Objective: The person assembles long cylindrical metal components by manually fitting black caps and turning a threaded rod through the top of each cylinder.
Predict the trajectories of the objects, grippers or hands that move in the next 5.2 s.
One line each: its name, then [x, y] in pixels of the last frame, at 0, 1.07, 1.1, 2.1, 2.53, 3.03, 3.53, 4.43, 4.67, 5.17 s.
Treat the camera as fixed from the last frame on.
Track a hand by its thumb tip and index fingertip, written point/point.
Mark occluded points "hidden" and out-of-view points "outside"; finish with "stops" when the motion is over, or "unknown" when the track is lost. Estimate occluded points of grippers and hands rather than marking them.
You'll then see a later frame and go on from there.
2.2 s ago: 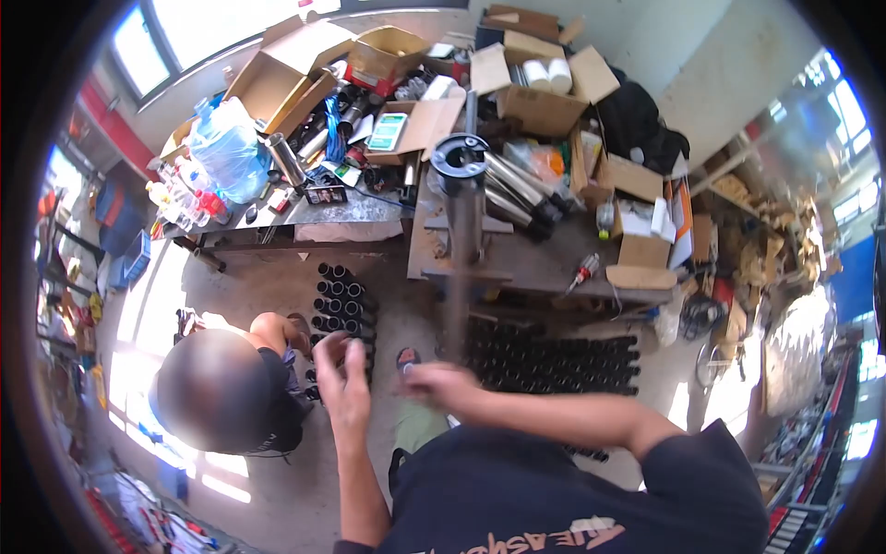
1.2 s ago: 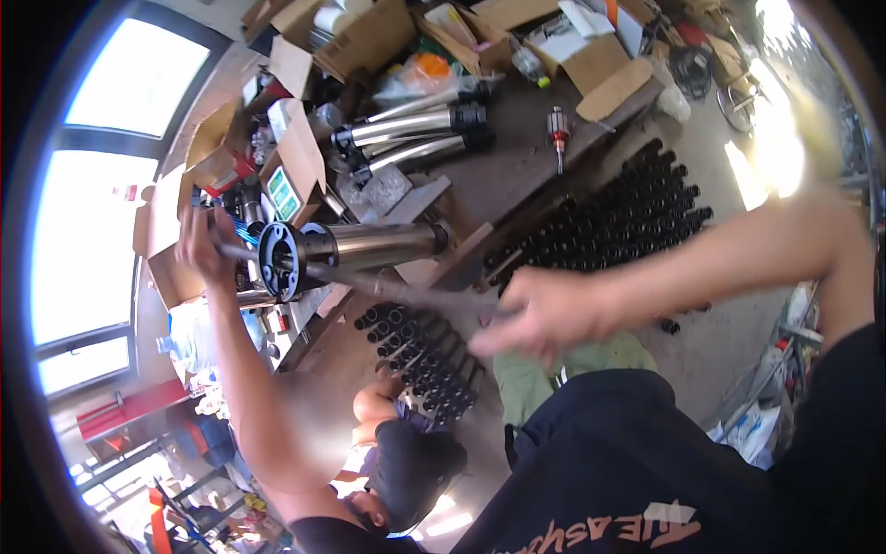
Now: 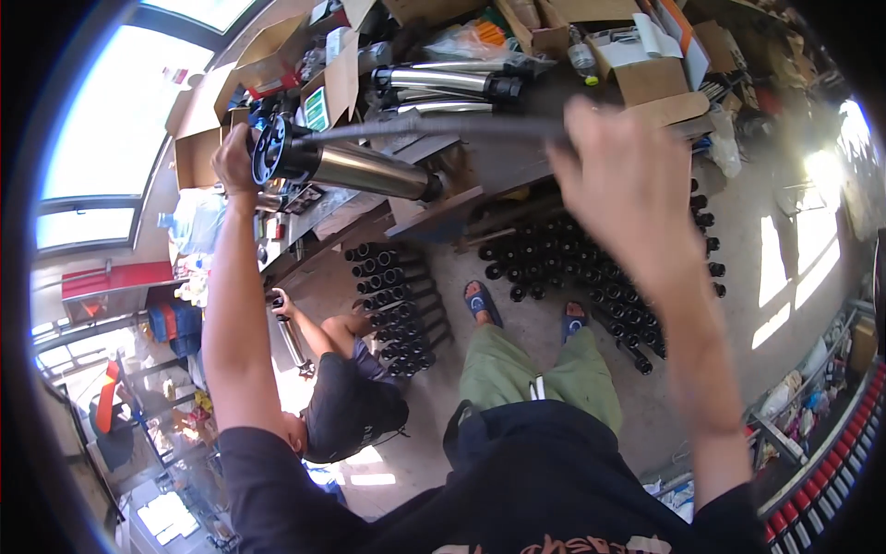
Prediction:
long metal rod: [377, 129] [347, 156] [325, 156] [358, 73] [363, 99] [377, 99] [514, 45] [566, 217] [558, 235] [558, 235]
steel cylinder with black caps: [353, 168] [392, 150] [381, 148] [407, 130] [390, 144] [393, 151] [374, 154] [458, 290] [445, 298] [483, 292]
left hand: [265, 132]/[257, 138] [399, 11]/[395, 10] [394, 12]/[391, 5] [317, 178]/[300, 192] [317, 142]/[287, 144] [315, 113]/[301, 110] [376, 175]/[377, 142] [402, 305]/[473, 321] [387, 301]/[476, 311] [429, 286]/[509, 299]
right hand: [567, 110]/[582, 96] [314, 317]/[318, 337] [311, 317]/[316, 337] outside [562, 14]/outside [564, 87]/[600, 83] [594, 32]/[599, 26] [568, 232]/[578, 233] [613, 308]/[617, 312] [624, 372]/[628, 373]

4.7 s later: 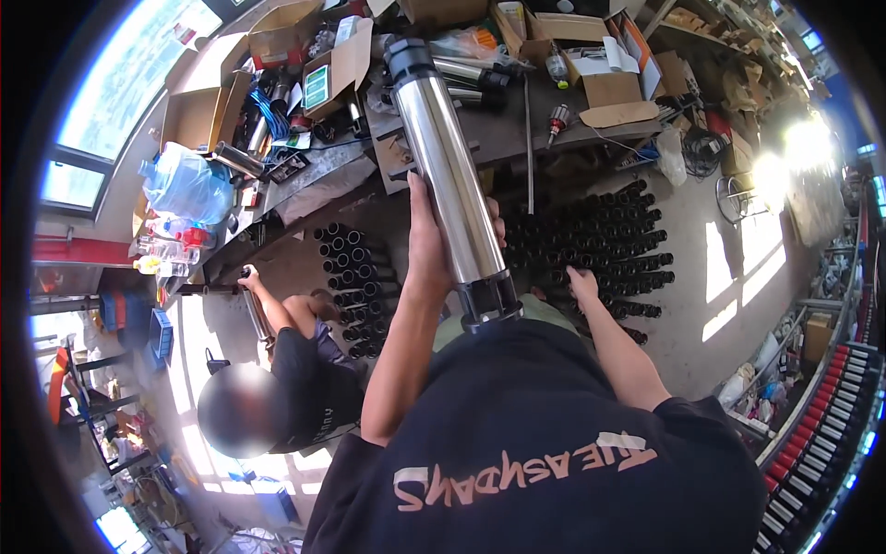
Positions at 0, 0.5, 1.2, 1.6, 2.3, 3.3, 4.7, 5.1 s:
steel cylinder with black caps: [448, 187] [480, 181] [472, 155] [465, 175] [443, 185] [590, 192] hidden hidden
left hand: [405, 179]/[479, 185] [440, 169]/[505, 176] [434, 137]/[499, 153] [423, 163]/[491, 173] [407, 168]/[461, 167] [600, 234]/[597, 219] [403, 361]/[396, 363] [408, 357]/[403, 365]
right hand: [568, 267]/[572, 273] [588, 329]/[592, 332] [573, 320]/[577, 325] [568, 310]/[573, 313] [559, 290]/[563, 294] [638, 225]/[667, 208] [613, 289]/[614, 293] [555, 171]/[554, 178]

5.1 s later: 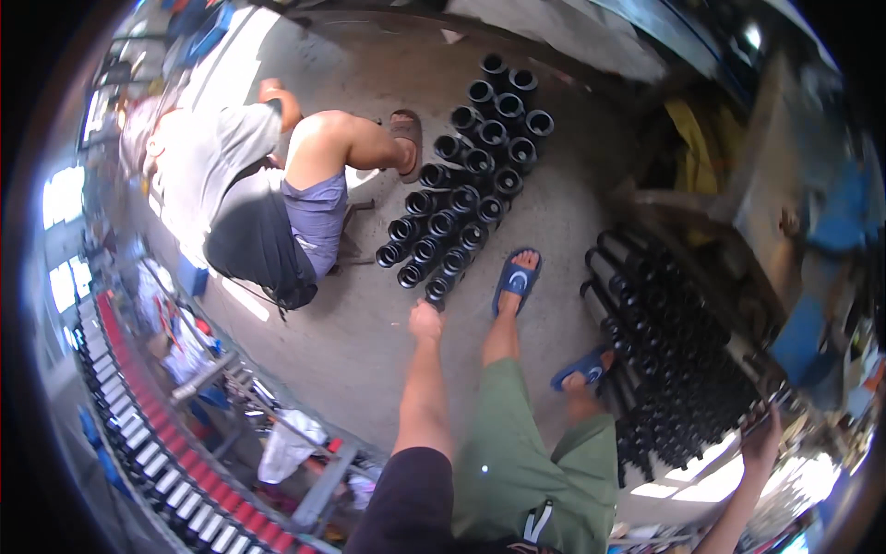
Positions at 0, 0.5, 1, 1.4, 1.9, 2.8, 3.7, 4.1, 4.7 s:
long metal rod: [809, 419] [803, 435] [768, 510] [794, 530] hidden hidden hidden hidden hidden
steel cylinder with black caps: [442, 285] [470, 473] hidden hidden hidden hidden hidden hidden hidden
left hand: [442, 313]/[428, 313] [433, 549]/[409, 510] unknown
right hand: [774, 402]/[765, 396] [734, 436]/[727, 445] [682, 511]/[666, 519] [676, 536]/[662, 541] unknown

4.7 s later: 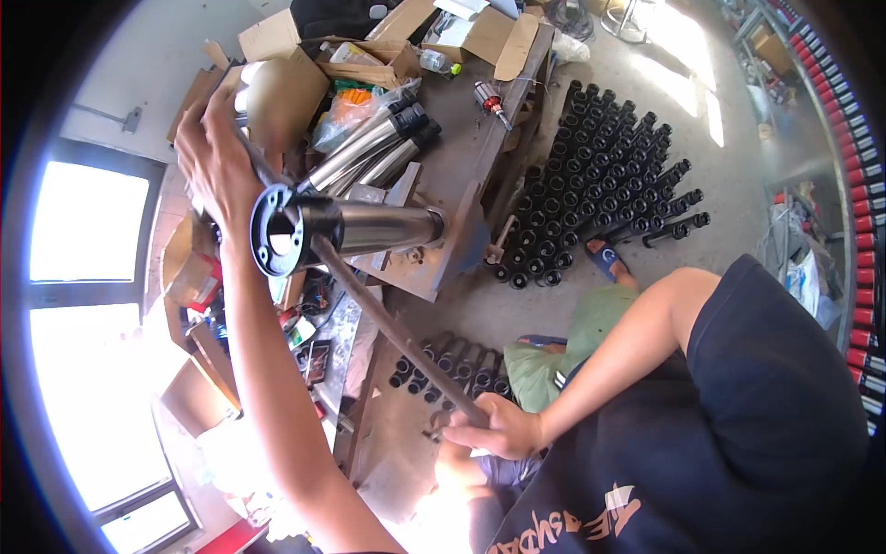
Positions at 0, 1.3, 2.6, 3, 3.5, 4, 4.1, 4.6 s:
long metal rod: [346, 277] [390, 278] [389, 107] [329, 134] [325, 161] [368, 105] [348, 142] [567, 137]
steel cylinder with black caps: [360, 229] [395, 168] [387, 195] [387, 203] [371, 218] [374, 209] [359, 232] [492, 228]
left hand: [266, 122]/[227, 86] [267, 103]/[259, 129] [279, 246]/[268, 252] [315, 273]/[307, 284] [269, 264]/[257, 280] [295, 248]/[294, 226] [307, 240]/[328, 209] [505, 282]/[488, 173]
right hand: [449, 433]/[466, 444] [621, 338]/[657, 328] [464, 53]/[475, 54] [399, 48]/[411, 43] [448, 36]/[448, 25] [456, 28]/[473, 22] [464, 20]/[473, 13] [595, 199]/[613, 208]

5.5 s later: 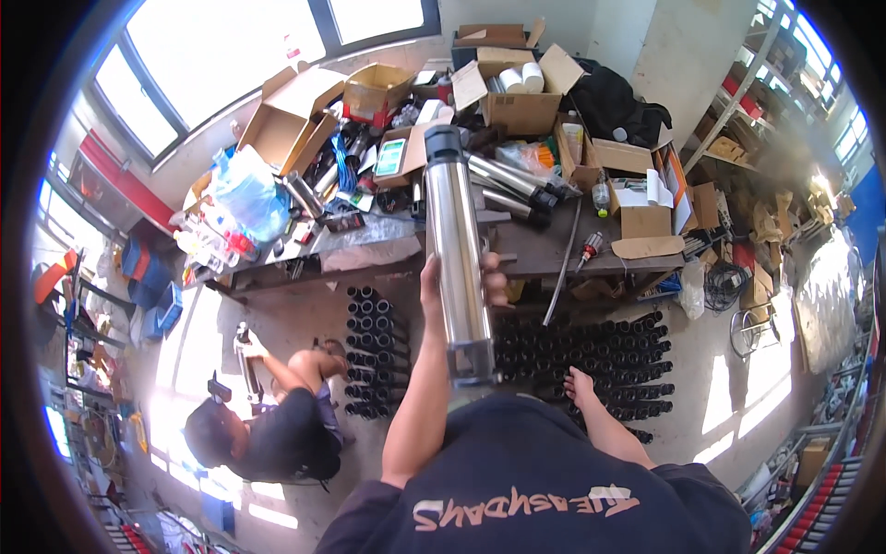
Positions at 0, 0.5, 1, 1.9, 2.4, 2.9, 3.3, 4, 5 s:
steel cylinder with black caps: [455, 253] [452, 249] [456, 254] [465, 235] [470, 256] [481, 241] [663, 408] [635, 485] hidden
left hand: [425, 255]/[478, 240] [421, 252]/[450, 230] [428, 234]/[471, 251] [440, 219]/[458, 217] [444, 245]/[488, 254] [477, 267]/[508, 277] [609, 422]/[627, 405] [696, 374]/[697, 373] [571, 313]/[578, 311]
right hand: [571, 366]/[568, 373] [570, 397]/[569, 403] [577, 400]/[577, 405] [567, 396]/[569, 401] [572, 398]/[571, 404] [558, 372]/[563, 371] [689, 391]/[714, 395] [632, 492]/[641, 499] [598, 369]/[602, 370]

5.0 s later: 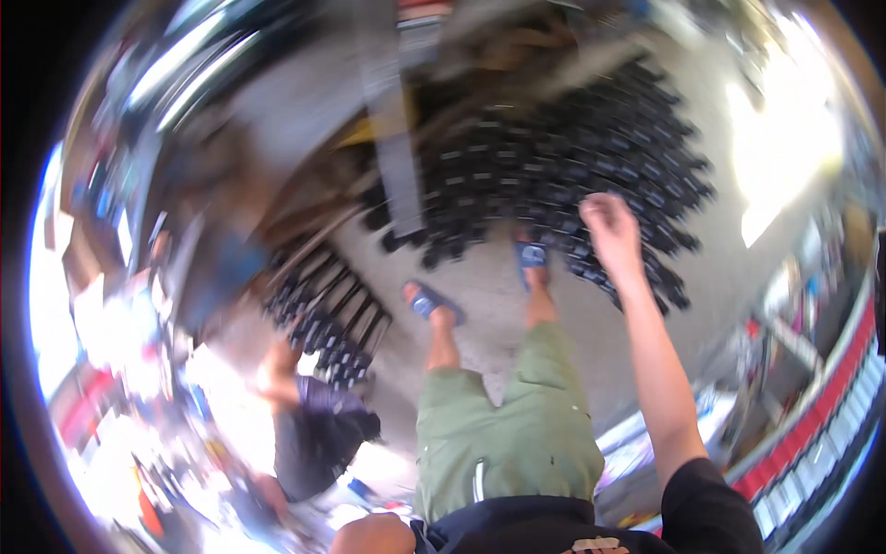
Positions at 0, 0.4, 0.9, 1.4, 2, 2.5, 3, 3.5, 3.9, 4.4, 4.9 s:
long metal rod: [388, 118] [369, 113] [353, 110] [366, 150] [290, 314] [102, 431] hidden hidden hidden [68, 407] hidden
steel cylinder with black caps: hidden [358, 363] [366, 381] [138, 503] [62, 314] [59, 323] [84, 292] [82, 293] [67, 390] [95, 287] [75, 287]
left hand: outside [374, 370]/[363, 375] [376, 405]/[387, 408] unknown
right hand: [586, 208]/[593, 199] [423, 130]/[428, 130] [452, 116]/[452, 137] [526, 242]/[549, 263] [547, 383]/[571, 390] [586, 480]/[621, 464] [116, 439]/[128, 455] unknown

